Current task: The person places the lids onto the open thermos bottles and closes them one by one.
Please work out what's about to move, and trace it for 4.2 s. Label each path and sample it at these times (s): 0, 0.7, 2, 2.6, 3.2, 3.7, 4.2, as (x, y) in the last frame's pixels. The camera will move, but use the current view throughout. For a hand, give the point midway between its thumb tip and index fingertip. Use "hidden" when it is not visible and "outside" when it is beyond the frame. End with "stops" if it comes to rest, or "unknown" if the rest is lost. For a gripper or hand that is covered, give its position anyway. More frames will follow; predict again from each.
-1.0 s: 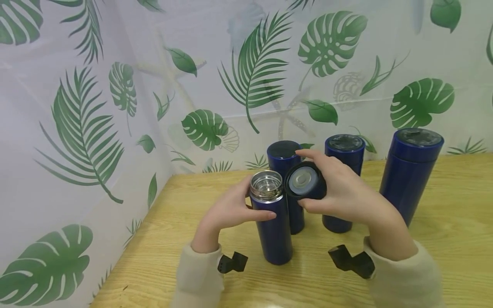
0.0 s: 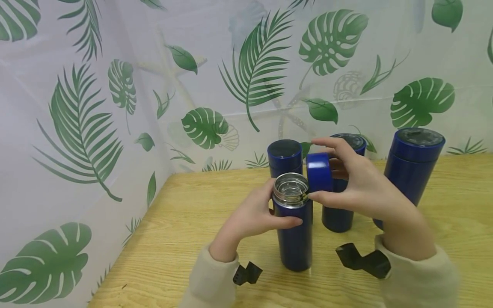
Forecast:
blue thermos lid with black top: (319, 172) (301, 172) (298, 185) stops
right hand: (312, 166) (299, 169) (297, 174) (301, 171) (300, 174) stops

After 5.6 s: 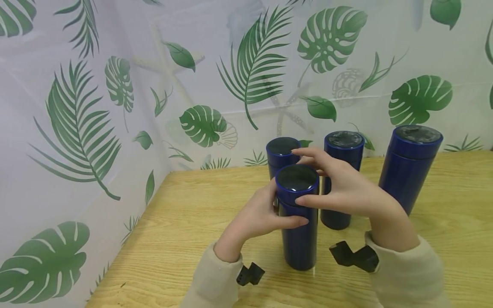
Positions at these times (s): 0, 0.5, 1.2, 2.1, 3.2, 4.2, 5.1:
left hand: (306, 195) (307, 199) (302, 194) (304, 197) (300, 200) (299, 196) (296, 194)

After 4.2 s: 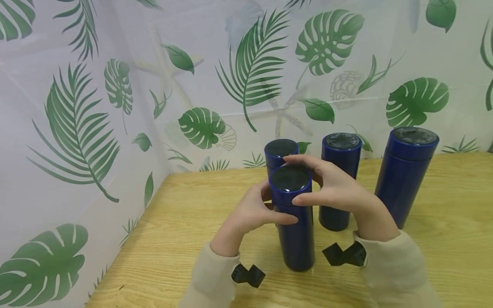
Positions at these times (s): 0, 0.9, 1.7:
dark blue thermos bottle: (296, 232) (290, 232) (244, 203)
blue thermos lid with black top: (290, 184) (288, 184) (233, 163)
left hand: (298, 197) (295, 195) (248, 172)

